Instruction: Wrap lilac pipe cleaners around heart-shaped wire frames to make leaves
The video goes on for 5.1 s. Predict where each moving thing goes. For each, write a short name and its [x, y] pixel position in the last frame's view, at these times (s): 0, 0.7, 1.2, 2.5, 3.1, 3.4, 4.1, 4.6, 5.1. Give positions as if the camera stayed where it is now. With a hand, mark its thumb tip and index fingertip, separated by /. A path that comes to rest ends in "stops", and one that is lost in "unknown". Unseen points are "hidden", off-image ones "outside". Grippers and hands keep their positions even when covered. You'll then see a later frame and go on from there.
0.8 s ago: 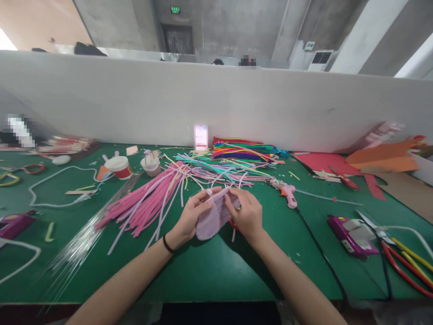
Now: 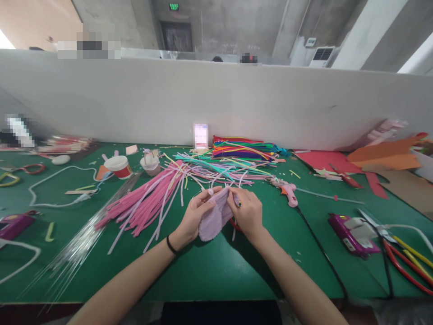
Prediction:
lilac pipe-cleaner leaf on wire frame: [215, 215] [214, 213] [197, 199] [202, 202] [201, 202] [203, 205] stops
scissors with red and yellow handles: [235, 222] [235, 222] [237, 210] [246, 189] [229, 198] [232, 192] [232, 191] [232, 194] [231, 197]
left hand: [217, 202]/[221, 189] [209, 201]/[214, 184] [188, 190]/[192, 173] [188, 186]/[197, 174] [188, 186]/[198, 174] [189, 187]/[200, 175] [191, 189]/[203, 177] [192, 189]/[204, 177] [193, 190]/[204, 180]
right hand: [231, 195]/[227, 191] [236, 192]/[232, 189] [241, 218]/[237, 203] [234, 194]/[243, 189] [232, 204]/[233, 189] [236, 200]/[233, 187] [235, 198]/[232, 186] [235, 198]/[232, 187] [232, 201]/[230, 192]

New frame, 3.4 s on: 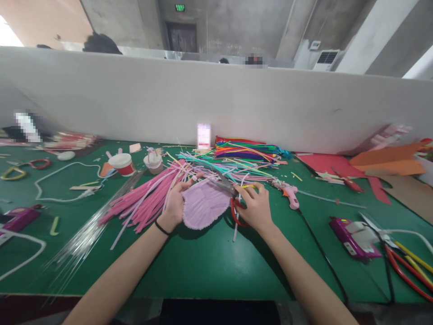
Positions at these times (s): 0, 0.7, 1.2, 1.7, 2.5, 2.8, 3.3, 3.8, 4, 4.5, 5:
lilac pipe-cleaner leaf on wire frame: [205, 204] [207, 205] [207, 205] [207, 205] [210, 216] [212, 220] [212, 222] [220, 205] [220, 205] [219, 210] [226, 211]
left hand: [192, 186]/[203, 174] [193, 188]/[206, 176] [195, 188]/[207, 177] [195, 189]/[206, 180] [203, 194]/[214, 184] [207, 195]/[218, 188] [209, 196]/[221, 190] [211, 193]/[210, 193] [211, 192]/[208, 193] [209, 193]/[207, 199] [215, 198]/[212, 204]
right hand: [237, 200]/[235, 187] [237, 199]/[234, 186] [237, 198]/[234, 188] [234, 201]/[232, 192] [233, 195]/[229, 198] [229, 200]/[228, 202] [228, 204]/[233, 207] [238, 194]/[239, 199] [238, 193]/[238, 199] [238, 194]/[238, 199] [240, 192]/[239, 194]

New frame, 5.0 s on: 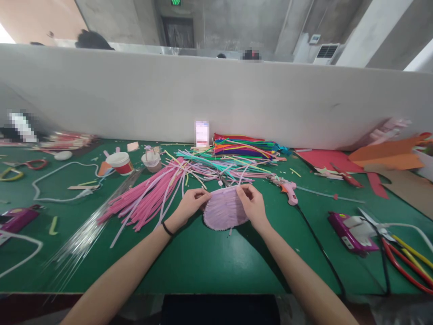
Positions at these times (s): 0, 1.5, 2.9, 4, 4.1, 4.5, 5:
lilac pipe-cleaner leaf on wire frame: [225, 209] [216, 204] [215, 196] [211, 191] stops
scissors with red and yellow handles: [233, 190] [233, 190] [240, 197] [242, 189] [238, 189] [234, 194] [233, 193]
left hand: [213, 196]/[210, 202] [205, 195]/[206, 192] [202, 187]/[202, 189] [199, 187]/[198, 188] stops
right hand: [239, 189]/[237, 192] [221, 213]/[217, 209] [243, 190]/[247, 190] [234, 191]/[242, 196] [231, 194]/[240, 196] [224, 206]/[234, 198] [231, 198]/[236, 191]

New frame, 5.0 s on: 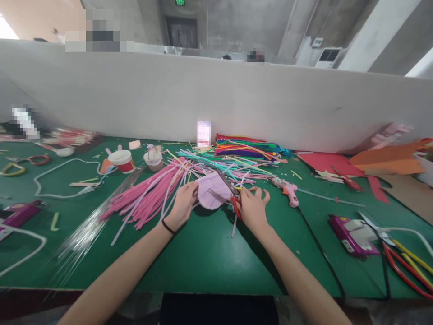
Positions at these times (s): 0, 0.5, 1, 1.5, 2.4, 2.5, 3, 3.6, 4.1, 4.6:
lilac pipe-cleaner leaf on wire frame: [214, 190] [216, 191] [218, 191] [218, 191] [220, 192] [220, 192] [221, 192] [218, 194] [216, 199] [221, 206]
scissors with red and yellow handles: [235, 193] [227, 200] [225, 201] [224, 201] [223, 204] [223, 204] [223, 204] [232, 195] [244, 190] [239, 185]
left hand: [201, 184]/[202, 187] [204, 185]/[205, 188] [206, 185]/[207, 189] [207, 187]/[206, 190] [207, 187]/[206, 190] [207, 187]/[207, 190] [208, 187]/[207, 191] [206, 187]/[205, 188] [204, 188]/[201, 192] [208, 189]/[205, 194]
right hand: [232, 198]/[238, 192] [227, 205]/[232, 200] [223, 205]/[231, 202] [218, 205]/[229, 202] [220, 207]/[229, 206] [222, 207]/[229, 206] [225, 206]/[228, 206] [229, 198]/[238, 200] [244, 194]/[251, 195] [238, 189]/[235, 190]

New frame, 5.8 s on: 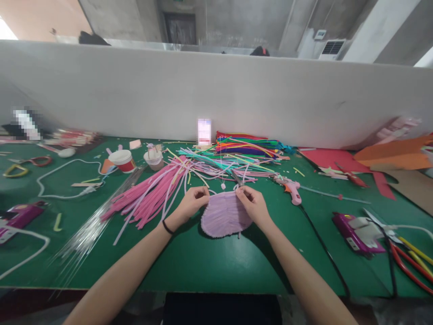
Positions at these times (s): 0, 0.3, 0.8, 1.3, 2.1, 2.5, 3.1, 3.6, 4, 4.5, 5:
lilac pipe-cleaner leaf on wire frame: [225, 214] [227, 211] [221, 207] [224, 202] [217, 211] [224, 208] [224, 210] [225, 195] [210, 186] [210, 187] [214, 194]
left hand: [210, 201]/[208, 203] [214, 195]/[211, 200] [209, 189]/[207, 195] [211, 190]/[210, 195] [211, 189]/[210, 190] [222, 203]/[222, 199] [223, 203]/[221, 200] [222, 200]/[220, 196] [205, 183]/[207, 176] [195, 175]/[208, 174] [202, 180]/[217, 181]
right hand: [237, 191]/[236, 196] [240, 189]/[237, 194] [240, 191]/[238, 194] [243, 188]/[241, 190] [228, 199]/[227, 197] [232, 193]/[229, 191] [231, 194]/[230, 194] [241, 186]/[241, 189] [224, 206]/[220, 200] [216, 222]/[215, 198] [218, 216]/[215, 198]

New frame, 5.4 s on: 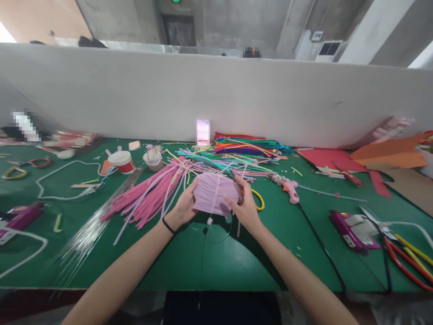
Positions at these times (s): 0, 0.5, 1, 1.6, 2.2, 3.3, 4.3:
lilac pipe-cleaner leaf on wire frame: [216, 194] [229, 185] [229, 181] [220, 181] [222, 179] [249, 164] [214, 189]
left hand: [201, 179]/[214, 181] [212, 191]/[208, 200] [210, 188]/[208, 197] [206, 185]/[205, 189] [208, 187]/[204, 191] [214, 202]/[213, 204] [219, 201]/[219, 197]
right hand: [226, 197]/[235, 177] [248, 182]/[244, 180] [232, 192]/[230, 188] [234, 193]/[233, 194] [238, 190]/[236, 187] [258, 178]/[262, 180] [226, 201]/[229, 193]

